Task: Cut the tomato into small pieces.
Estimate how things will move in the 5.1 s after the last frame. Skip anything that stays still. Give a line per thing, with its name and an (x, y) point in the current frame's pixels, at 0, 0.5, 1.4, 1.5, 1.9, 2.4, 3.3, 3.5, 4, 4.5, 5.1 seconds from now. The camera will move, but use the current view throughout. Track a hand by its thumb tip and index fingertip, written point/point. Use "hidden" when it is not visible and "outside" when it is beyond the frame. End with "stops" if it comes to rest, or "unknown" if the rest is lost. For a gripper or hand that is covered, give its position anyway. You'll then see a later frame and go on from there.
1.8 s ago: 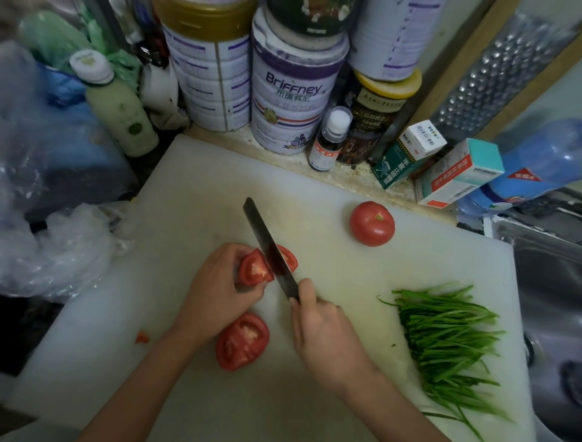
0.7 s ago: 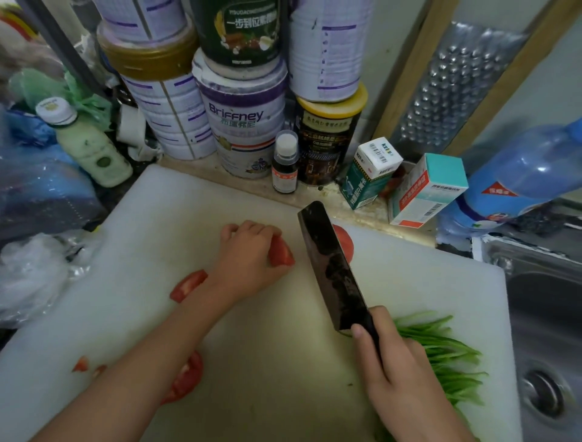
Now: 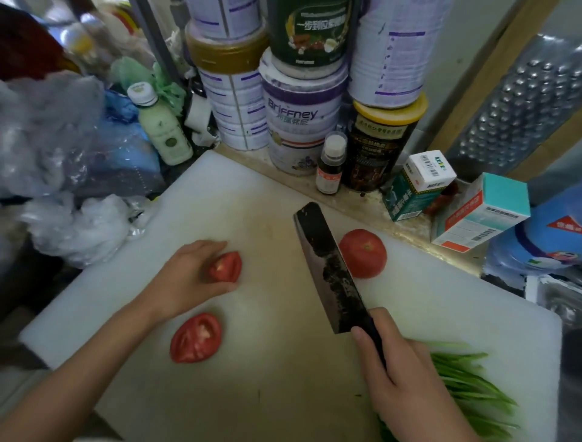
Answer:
black kitchen cleaver: (331, 273) (282, 279) (221, 257) (218, 255) (224, 258) (222, 259) (233, 270) (224, 243) (231, 266) (232, 236) (219, 252)
large seeded tomato quarter: (226, 268) (220, 270) (208, 258) (208, 258) (208, 259) (206, 256) (216, 261) (217, 264) (215, 266) (207, 262) (205, 262)
left hand: (249, 292)/(228, 244) (230, 290)/(232, 255) (225, 274)/(224, 255) (225, 276)/(223, 256) (225, 276)/(223, 258) (229, 278)/(218, 256) (233, 279)/(224, 256) (235, 281)/(223, 256) (230, 284)/(219, 258) (215, 283)/(223, 254) (214, 278)/(220, 257)
right hand: (359, 336)/(357, 333) (305, 339)/(305, 332) (224, 318)/(230, 305) (215, 313)/(230, 304) (221, 314)/(233, 305) (220, 304)/(242, 306) (242, 313)/(247, 319) (236, 287)/(242, 280) (237, 310)/(249, 309) (245, 283)/(244, 297) (229, 302)/(229, 303)

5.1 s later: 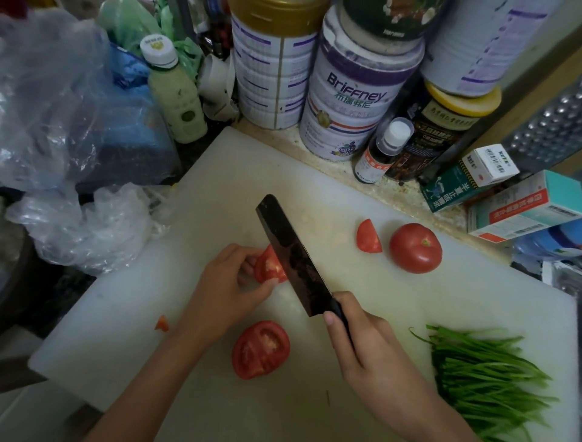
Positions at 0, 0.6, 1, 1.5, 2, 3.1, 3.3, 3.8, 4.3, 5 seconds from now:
black kitchen cleaver: (296, 258) (290, 259) (292, 259) (281, 263) (273, 258) (269, 238) (295, 234) (276, 254) (263, 243) (271, 266)
right hand: (320, 315)/(317, 316) (309, 315)/(305, 300) (307, 310)/(309, 306) (294, 314)/(303, 320) (286, 312)/(291, 311) (282, 282)/(291, 290) (313, 289)/(318, 302) (299, 307)/(308, 318) (277, 291)/(282, 286) (284, 327)/(295, 325)

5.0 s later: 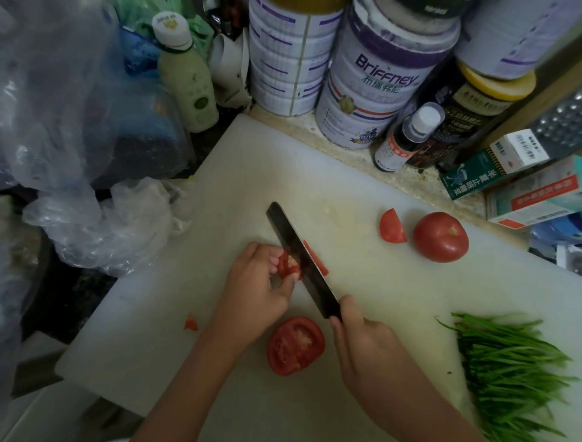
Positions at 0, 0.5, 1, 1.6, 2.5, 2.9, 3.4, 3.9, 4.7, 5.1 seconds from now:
black kitchen cleaver: (304, 262) (304, 262) (296, 245) (311, 256) (299, 270) (298, 272) (302, 271) (317, 269) (365, 270) (368, 247)
tomato half: (296, 345) (296, 345) (296, 345) (296, 345) (296, 345) (296, 345) (296, 345) (296, 345) (279, 333) (233, 226)
large seeded tomato quarter: (289, 265) (288, 266) (288, 270) (286, 270) (285, 275) (281, 270) (281, 268) (305, 273) stops
left hand: (292, 272)/(286, 254) (290, 277)/(286, 259) (292, 284)/(281, 260) (288, 285)/(283, 261) (284, 285)/(280, 271) (279, 278)/(279, 265) (272, 277)/(280, 258) (270, 283)/(277, 261) (294, 348)/(272, 306) (248, 239)/(216, 199)
right hand: (323, 323)/(332, 320) (325, 320)/(331, 319) (316, 293)/(319, 288) (338, 310)/(344, 320) (327, 321)/(335, 326) (324, 322)/(333, 327) (327, 317)/(335, 322) (352, 323)/(357, 330) (406, 325)/(415, 341) (399, 302)/(407, 316)

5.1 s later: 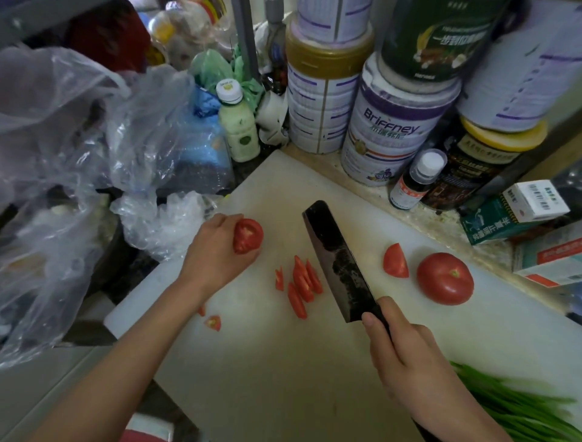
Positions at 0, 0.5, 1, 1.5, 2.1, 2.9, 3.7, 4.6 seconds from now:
black kitchen cleaver: (341, 264) (349, 253) (343, 274) (342, 285) (336, 291) (340, 294) (354, 289) (307, 295)
tomato half: (247, 235) (267, 219) stops
large seeded tomato quarter: (303, 284) (303, 284) (303, 284) (302, 279) (302, 278) (309, 278) (312, 281) (289, 287)
left hand: (258, 249)/(241, 214) (281, 240)/(268, 198) (303, 314)/(289, 280) (293, 300)/(289, 269) (309, 301)/(287, 251) (323, 297)/(312, 257) (323, 294)/(321, 257) (224, 339)/(199, 306)
right hand: (361, 318)/(366, 332) (364, 303)/(368, 314) (364, 328)/(368, 336) (363, 338)/(366, 347) (349, 341)/(355, 352) (352, 344)/(357, 353) (369, 339)/(375, 352) (331, 361)/(333, 360)

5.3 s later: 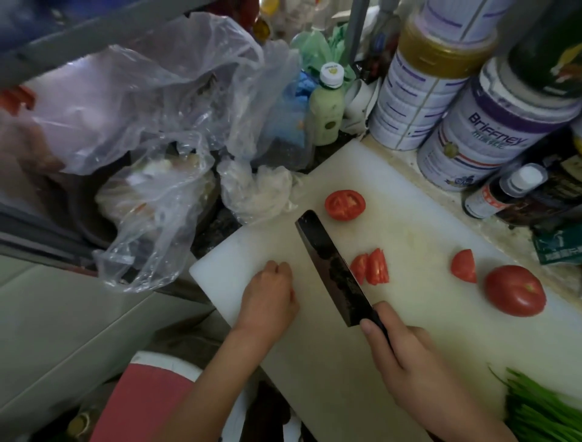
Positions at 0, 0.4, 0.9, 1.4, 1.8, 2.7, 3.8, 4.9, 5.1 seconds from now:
black kitchen cleaver: (335, 271) (330, 268) (351, 290) (255, 284) (244, 226) (250, 197) (448, 265) (424, 272) (416, 280)
tomato stem scraps: (293, 295) (280, 297) (260, 300) (67, 346) (120, 227) hidden hidden hidden hidden
left hand: (290, 285)/(288, 281) (288, 283)/(290, 284) (277, 298)/(280, 295) (53, 343)/(87, 297) (150, 212)/(161, 201) (115, 147)/(120, 147) (361, 265)/(343, 237) (382, 277)/(378, 254) (380, 280)/(379, 253)
right hand: (362, 327)/(367, 334) (356, 317)/(361, 333) (384, 345)/(392, 364) (294, 334)/(305, 351) (280, 277)/(292, 301) (277, 244)/(288, 264) (468, 314)/(473, 329) (449, 326)/(442, 325) (439, 334)/(433, 333)

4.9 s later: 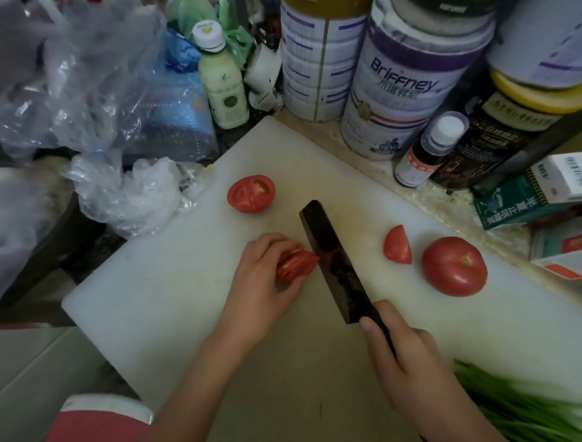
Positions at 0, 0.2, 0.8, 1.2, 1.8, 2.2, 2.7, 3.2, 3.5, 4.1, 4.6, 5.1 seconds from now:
black kitchen cleaver: (336, 264) (331, 275) (321, 284) (313, 279) (316, 300) (314, 298) (297, 275) (298, 264) (312, 292) (322, 273) (313, 289) (309, 288)
large seeded tomato quarter: (296, 264) (295, 267) (286, 286) (289, 285) (290, 285) (289, 285) (291, 284) (290, 285) (288, 286) (291, 285) (284, 286) (284, 287)
left hand: (304, 274)/(298, 246) (298, 279)/(298, 245) (283, 297)/(289, 268) (289, 296)/(291, 268) (292, 293)/(288, 271) (292, 294)/(289, 272) (289, 290)/(296, 270) (289, 291)/(289, 273) (290, 293)/(289, 274) (290, 296)/(290, 274) (290, 297)/(285, 272) (289, 295)/(284, 272)
right hand: (364, 330)/(362, 327) (357, 341)/(355, 338) (346, 361)/(339, 349) (335, 351)/(333, 344) (326, 390)/(327, 363) (326, 399)/(327, 361) (298, 387)/(317, 347) (306, 323)/(314, 326) (320, 353)/(327, 358) (344, 337)/(343, 337) (335, 357)/(335, 365) (327, 366)/(329, 361)

